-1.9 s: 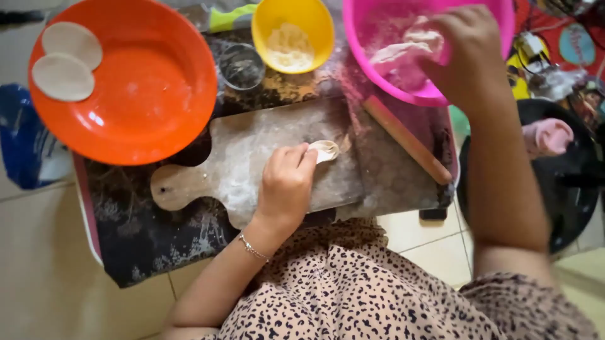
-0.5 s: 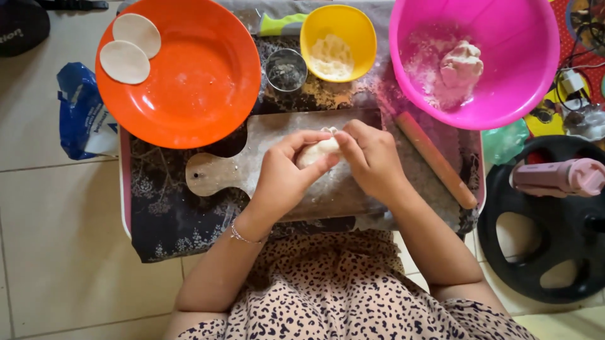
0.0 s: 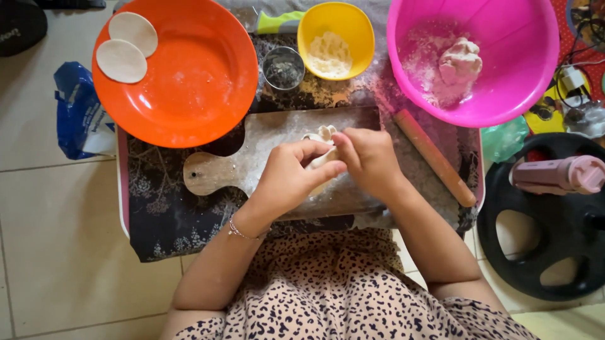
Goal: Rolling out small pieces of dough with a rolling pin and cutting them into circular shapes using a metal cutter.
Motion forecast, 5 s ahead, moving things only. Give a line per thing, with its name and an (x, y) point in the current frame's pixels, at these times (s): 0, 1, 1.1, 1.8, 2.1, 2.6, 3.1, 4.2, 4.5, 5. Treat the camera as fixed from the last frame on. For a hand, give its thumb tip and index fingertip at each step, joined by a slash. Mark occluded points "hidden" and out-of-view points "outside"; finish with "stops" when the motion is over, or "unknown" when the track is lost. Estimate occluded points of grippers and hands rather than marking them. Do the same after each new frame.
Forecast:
small dough ball: (323, 133) hidden hidden (322, 134) (322, 141) (308, 158) (300, 132) (375, 112) (378, 105) (352, 113)
elongated dough chunk: (322, 161) hidden hidden (425, 58) stops
left hand: (340, 170)/(335, 152) (444, 61)/(456, 57) (441, 66)/(447, 62) (308, 157)/(297, 138) (311, 153)/(315, 144) (292, 103)/(309, 110) (287, 96)/(306, 107) (319, 108)/(350, 115) (227, 75)/(275, 89) (259, 84)/(294, 102)
right hand: (334, 136)/(348, 159) (341, 151)/(341, 133) (338, 154)/(334, 127) (339, 138)/(341, 120) (325, 147)/(325, 119) (320, 166)/(308, 124) (300, 141)/(309, 104) (368, 104)/(380, 66) (416, 70)/(390, 118) (353, 95)/(341, 97)

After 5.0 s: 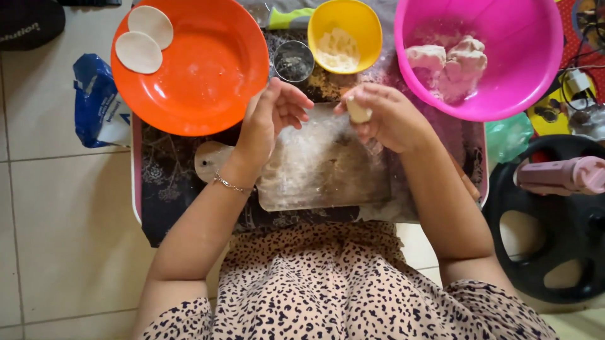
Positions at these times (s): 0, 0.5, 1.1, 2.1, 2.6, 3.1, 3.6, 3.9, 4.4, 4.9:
small dough ball: (358, 110) (390, 104) (356, 104) (350, 108) (296, 110) (296, 110) (296, 110) (299, 111) (321, 123) (281, 120)
left hand: (271, 79)/(303, 98) (276, 82)/(304, 101) (277, 83)/(306, 104) (336, 120)/(336, 98) (312, 105)/(315, 103) (314, 107)/(316, 104) (316, 108)/(317, 106) (318, 110)/(317, 104) (335, 132)/(321, 76) (278, 105)/(291, 94)
right hand: (359, 93)/(348, 95) (411, 58)/(382, 105) (362, 91)/(350, 88) (353, 101)/(332, 93) (364, 107)/(345, 98) (368, 88)/(361, 119) (373, 87)/(373, 64) (382, 96)/(370, 84) (322, 142)/(328, 100) (339, 115)/(333, 108)

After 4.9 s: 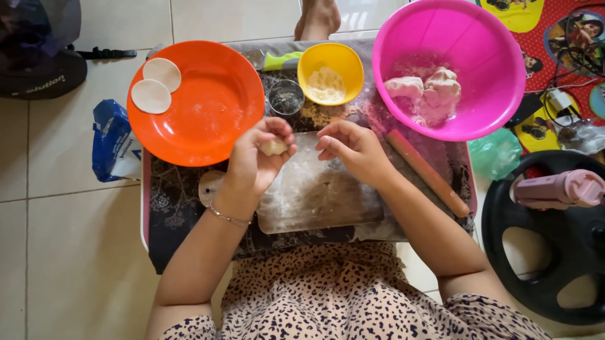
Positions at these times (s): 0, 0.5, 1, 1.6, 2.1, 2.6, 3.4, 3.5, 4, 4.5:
small dough ball: (274, 146) (271, 147) (350, 131) (354, 132) (358, 132) (359, 131) (361, 130) (362, 130) (371, 123) (369, 120)
left hand: (271, 134)/(282, 123) (242, 109)/(281, 134) (285, 136)/(298, 104) (289, 137)/(291, 174) (274, 137)/(285, 113) (289, 139)/(305, 137) (293, 134)/(307, 138) (292, 135)/(305, 139) (327, 214)/(282, 166) (347, 237)/(340, 172)
right hand: (326, 139)/(320, 134) (319, 144)/(324, 127) (349, 131)/(349, 118) (388, 96)/(368, 140) (357, 106)/(345, 118) (383, 91)/(370, 136) (372, 96)/(365, 143) (373, 94)/(362, 139) (370, 98)/(367, 115) (369, 92)/(363, 111)

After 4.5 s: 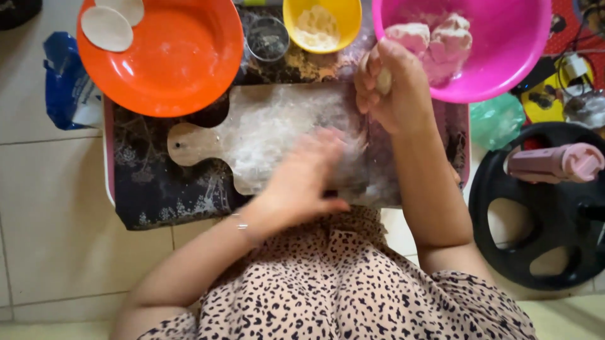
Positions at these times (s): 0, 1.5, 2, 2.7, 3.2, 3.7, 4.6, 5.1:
small dough ball: (384, 80) (385, 73) (387, 74) (351, 98) (353, 98) (361, 97) (337, 110) (322, 119)
left hand: (343, 209)/(341, 138) (305, 175)/(248, 126) (351, 218)/(334, 149) (273, 73)/(284, 79) (277, 82)/(294, 90) (268, 85)/(290, 94) (270, 89)/(288, 99) (340, 133)/(336, 90)
right hand: (388, 44)/(378, 68) (398, 31)/(382, 60) (403, 28)/(384, 65) (338, 77)/(330, 82) (353, 60)/(339, 81) (362, 58)/(352, 96) (367, 56)/(365, 104) (362, 68)/(308, 72)

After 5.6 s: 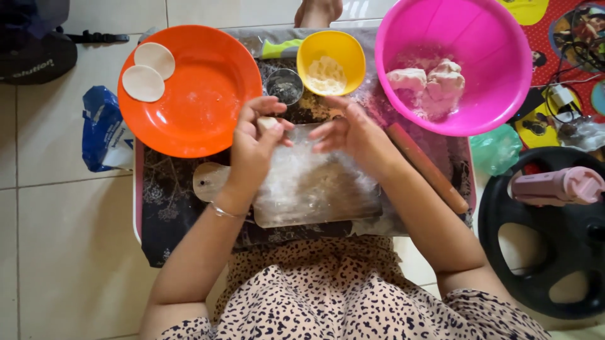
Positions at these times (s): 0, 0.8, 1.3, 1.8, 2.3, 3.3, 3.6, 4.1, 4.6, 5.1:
small dough ball: (268, 125) (256, 129) (254, 130) (251, 132) (252, 132) (252, 133) (239, 130) (235, 139) (242, 138) (254, 131)
left hand: (279, 124)/(273, 98) (250, 102)/(263, 111) (211, 101)/(229, 142) (237, 105)/(255, 111) (213, 102)/(226, 147) (230, 112)/(250, 114) (219, 102)/(242, 110) (217, 107)/(234, 135) (232, 103)/(247, 113) (243, 117)/(253, 109)
right hand: (355, 104)/(326, 94) (334, 113)/(341, 92) (338, 108)/(345, 89) (340, 106)/(347, 89) (341, 104)/(345, 96) (342, 105)/(343, 95) (342, 105)/(343, 95) (342, 106)/(340, 98) (344, 104)/(341, 95) (344, 106)/(345, 87)

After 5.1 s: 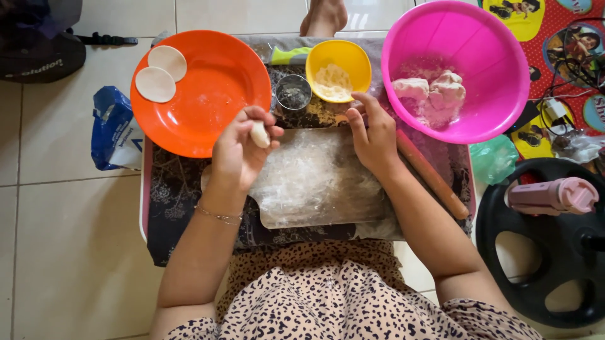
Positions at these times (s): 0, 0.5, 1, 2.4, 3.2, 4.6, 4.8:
small dough ball: (260, 134) (240, 141) (268, 132) hidden (245, 139) hidden (254, 122)
left hand: (250, 119)/(260, 112) (218, 102)/(242, 124) (257, 115)/(271, 113) (214, 110)/(227, 139) (238, 109)/(246, 116) (219, 105)/(228, 139) (240, 109)/(249, 109)
right hand: (349, 112)/(350, 94) (355, 114)/(348, 97) (356, 113)/(346, 97) (356, 115)/(344, 104) (355, 115)/(343, 104) (355, 119)/(341, 107) (352, 119)/(340, 108)

